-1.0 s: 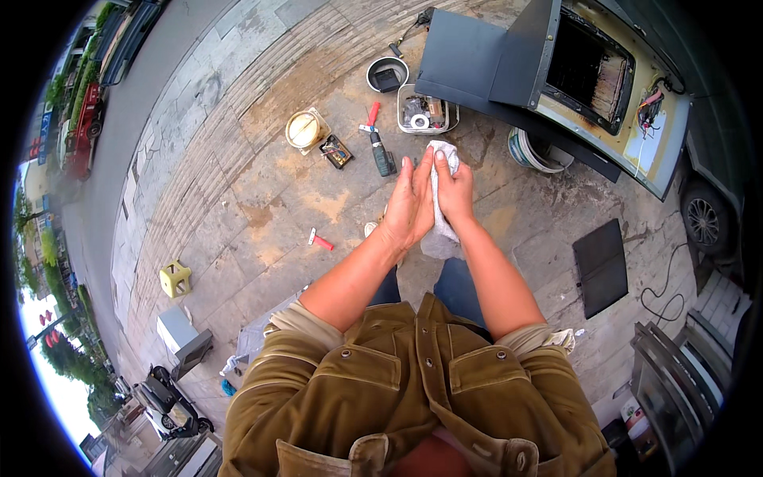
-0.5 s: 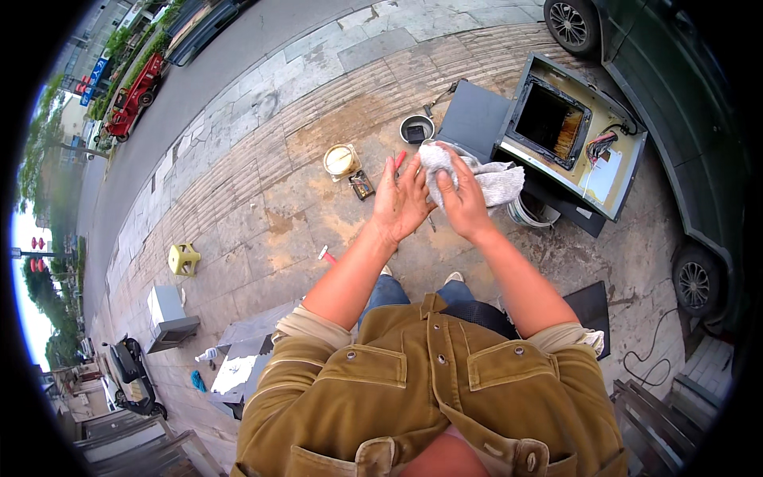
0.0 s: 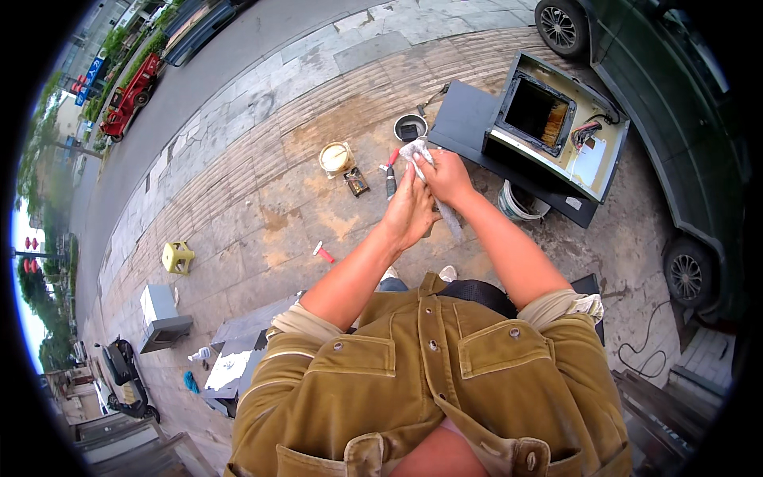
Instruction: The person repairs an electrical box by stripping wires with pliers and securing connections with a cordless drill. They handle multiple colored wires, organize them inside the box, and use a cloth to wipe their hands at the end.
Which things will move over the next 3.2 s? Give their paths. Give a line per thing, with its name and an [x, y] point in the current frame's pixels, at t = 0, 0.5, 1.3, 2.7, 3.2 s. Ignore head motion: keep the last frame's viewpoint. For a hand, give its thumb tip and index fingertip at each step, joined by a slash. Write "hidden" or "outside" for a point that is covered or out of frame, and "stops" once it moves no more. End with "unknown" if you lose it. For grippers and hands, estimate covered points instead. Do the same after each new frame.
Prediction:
white cloth: [427, 173] [417, 173] [420, 202] [488, 199] [502, 200]
left hand: [406, 162]/[445, 166] [439, 205]/[439, 185] [429, 268]/[443, 248] [374, 345]/[376, 331] [380, 310]/[379, 297]
right hand: [417, 156]/[427, 164] [411, 160]/[412, 160] [410, 203]/[404, 191] [509, 169]/[506, 168] [519, 171]/[517, 166]

